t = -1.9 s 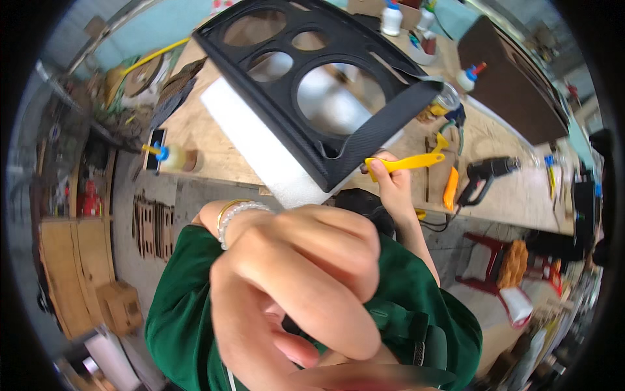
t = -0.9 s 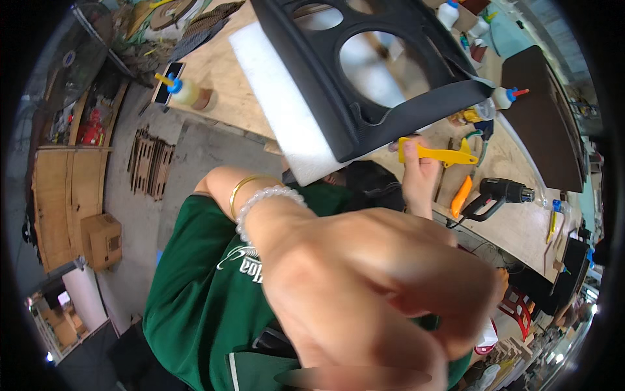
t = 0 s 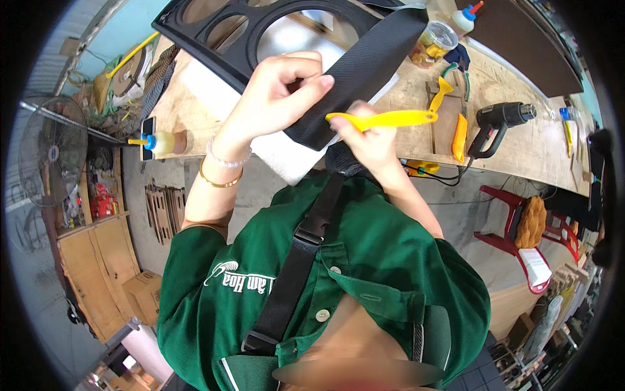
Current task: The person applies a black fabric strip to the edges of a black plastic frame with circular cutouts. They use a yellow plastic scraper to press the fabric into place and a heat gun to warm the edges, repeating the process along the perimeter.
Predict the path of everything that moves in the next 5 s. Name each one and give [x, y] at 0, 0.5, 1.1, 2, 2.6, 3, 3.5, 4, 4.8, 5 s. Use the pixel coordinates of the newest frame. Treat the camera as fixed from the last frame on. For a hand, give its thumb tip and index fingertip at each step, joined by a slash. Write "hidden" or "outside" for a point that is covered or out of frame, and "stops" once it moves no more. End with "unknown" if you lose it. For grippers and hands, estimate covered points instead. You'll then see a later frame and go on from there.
yellow plastic scraper: [381, 119] [426, 82] [428, 76] [440, 49] [434, 62] [371, 112] [372, 112] [444, 29] [444, 25] [429, 35]
left hand: [329, 85]/[298, 92] [319, 83]/[289, 94] [315, 84]/[290, 95] [316, 84]/[289, 94] [317, 81]/[289, 92] [318, 79]/[289, 90] [282, 34]/[287, 56] [292, 42]/[290, 51] [296, 57]/[301, 64] [295, 58]/[301, 65]
right hand: [331, 116]/[340, 119] [377, 69]/[379, 77] [383, 62]/[384, 69] [405, 33]/[396, 40] [394, 44]/[387, 48] [316, 122]/[335, 126] [322, 111]/[325, 115] [406, 24]/[410, 40] [400, 26]/[410, 47] [385, 37]/[393, 56]

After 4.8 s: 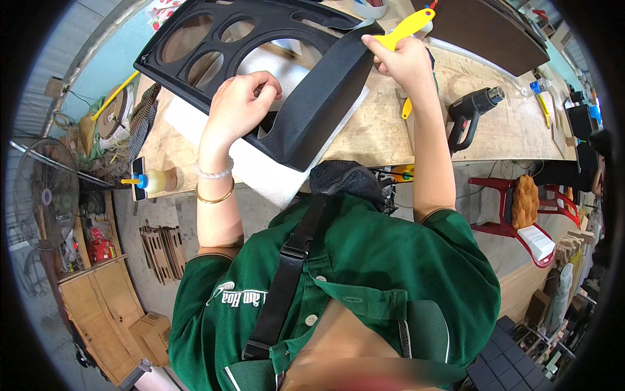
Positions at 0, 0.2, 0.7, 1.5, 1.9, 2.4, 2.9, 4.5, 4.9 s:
yellow plastic scraper: [400, 32] [387, 45] [374, 56] [422, 76] [418, 58] [402, 41] [396, 52] [382, 49] [383, 46]
black fabric strip: [324, 96] [324, 96] [324, 96] [342, 93] [343, 94] [346, 100] [345, 103] [346, 107] [345, 109]
left hand: [270, 86]/[275, 92] [269, 87]/[276, 93] [283, 97]/[288, 99] [285, 114]/[304, 103] [276, 156]/[302, 115] [284, 163]/[303, 116] stops
right hand: [360, 41]/[373, 60] [348, 54]/[358, 71] [330, 74]/[352, 92] [387, 65]/[380, 64] [380, 51]/[388, 45] [373, 54]/[388, 48] [365, 69]/[381, 62] [361, 72]/[376, 68] [368, 65]/[381, 60]

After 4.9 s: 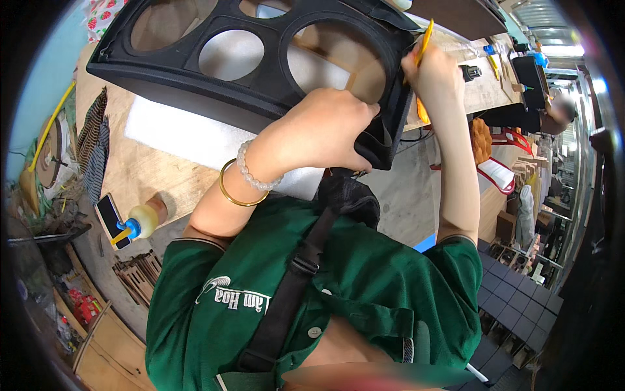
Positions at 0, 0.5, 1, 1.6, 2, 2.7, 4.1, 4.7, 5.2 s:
yellow plastic scraper: [424, 45] [422, 36] [418, 45] [450, 136] [449, 141] [457, 111] [443, 119] [411, 95] [404, 103]
black fabric strip: [395, 103] [397, 103] [392, 104] [396, 93] [396, 85] [390, 87] [397, 85] [394, 79] [394, 79]
left hand: [356, 167]/[368, 112] [357, 166]/[367, 110] [355, 167]/[365, 109] [383, 163]/[369, 148] [400, 123]/[384, 121] [370, 140]/[339, 105] [407, 113]/[390, 116] [333, 106]/[326, 62] [340, 109]/[338, 68]
right hand: [409, 60]/[419, 57] [411, 50]/[419, 48] [402, 56]/[411, 58] [413, 124]/[411, 111] [400, 133]/[412, 121] [429, 102]/[429, 90] [407, 114]/[406, 110] [398, 96]/[407, 86] [390, 109]/[401, 99]

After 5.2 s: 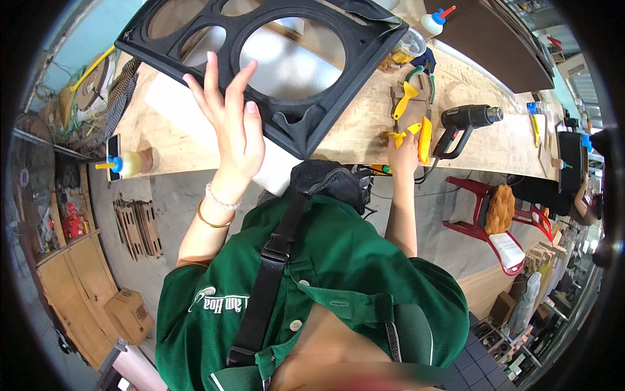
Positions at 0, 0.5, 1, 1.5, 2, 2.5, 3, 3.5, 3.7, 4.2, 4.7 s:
black heat gun: [467, 120] [467, 120] [467, 120] [467, 120] [467, 120] [467, 118] [465, 118] [478, 119] [525, 131] hidden hidden
left hand: [253, 104]/[256, 64] [251, 106]/[263, 75] [249, 105]/[262, 78] [248, 107]/[266, 90] [244, 105]/[259, 90] [234, 111]/[243, 97] [233, 113]/[241, 98] [226, 94]/[209, 65] [178, 60]/[151, 62] [163, 46]/[146, 52] [164, 45]/[147, 53]
right hand: [390, 138]/[407, 131] [387, 175]/[396, 171] [386, 158]/[394, 157] [383, 165]/[396, 154] [461, 150]/[462, 150] [449, 128]/[441, 130] [449, 129]/[440, 129] [458, 127]/[454, 134] [505, 139]/[507, 150] unknown

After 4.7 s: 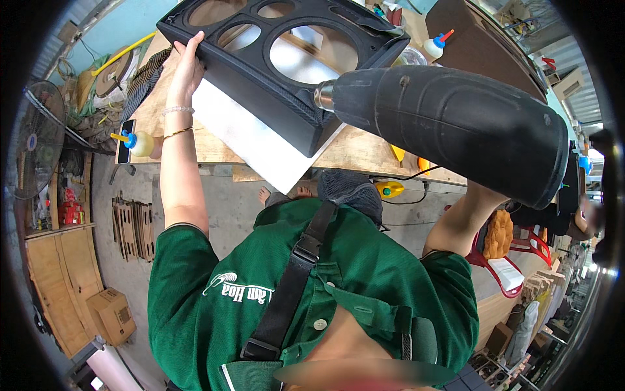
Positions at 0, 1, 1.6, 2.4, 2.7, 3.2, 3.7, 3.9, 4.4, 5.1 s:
black heat gun: hidden hidden [498, 105] [468, 141] [466, 133] [469, 122] stops
black fabric strip: [366, 68] [366, 68] [366, 68] [366, 68] [366, 68] [346, 98] [336, 94] [333, 92] [341, 98] [347, 95]
left hand: [202, 34]/[180, 43] [202, 33]/[181, 41] [202, 33]/[182, 39] [192, 37]/[190, 36] [205, 33]/[191, 23] [322, 95]/[310, 98] [316, 114]/[299, 98] [321, 96]/[300, 90] [310, 101]/[301, 94] [303, 107]/[299, 95]

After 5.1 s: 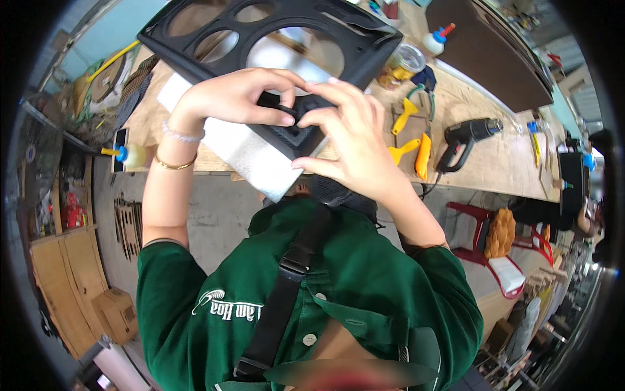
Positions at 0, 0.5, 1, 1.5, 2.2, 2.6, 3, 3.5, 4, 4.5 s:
yellow plastic scraper: [403, 150] [406, 146] [421, 120] [335, 146] [247, 67] [408, 87] [401, 99] [374, 89] [375, 73] [376, 89]
black fabric strip: [327, 109] [343, 96] [334, 96] [333, 88] [349, 73] [349, 73] [332, 99] [331, 93] [329, 100] [327, 102]
left hand: [282, 122]/[277, 109] [286, 119]/[273, 109] [288, 127]/[276, 111] [289, 130]/[282, 112] [210, 8]/[220, 2] [291, 124]/[300, 106] [306, 103]/[296, 100] [307, 124]/[314, 99] [303, 98]/[290, 93] [307, 123]/[295, 116]
right hand: [310, 154]/[323, 127] [391, 147]/[407, 157] [395, 115]/[399, 108] [306, 135]/[298, 109] [246, 71]/[248, 75] [421, 77]/[391, 70] [380, 109]/[375, 91] [354, 101]/[340, 97] [350, 87]/[337, 83] [353, 104]/[338, 96]

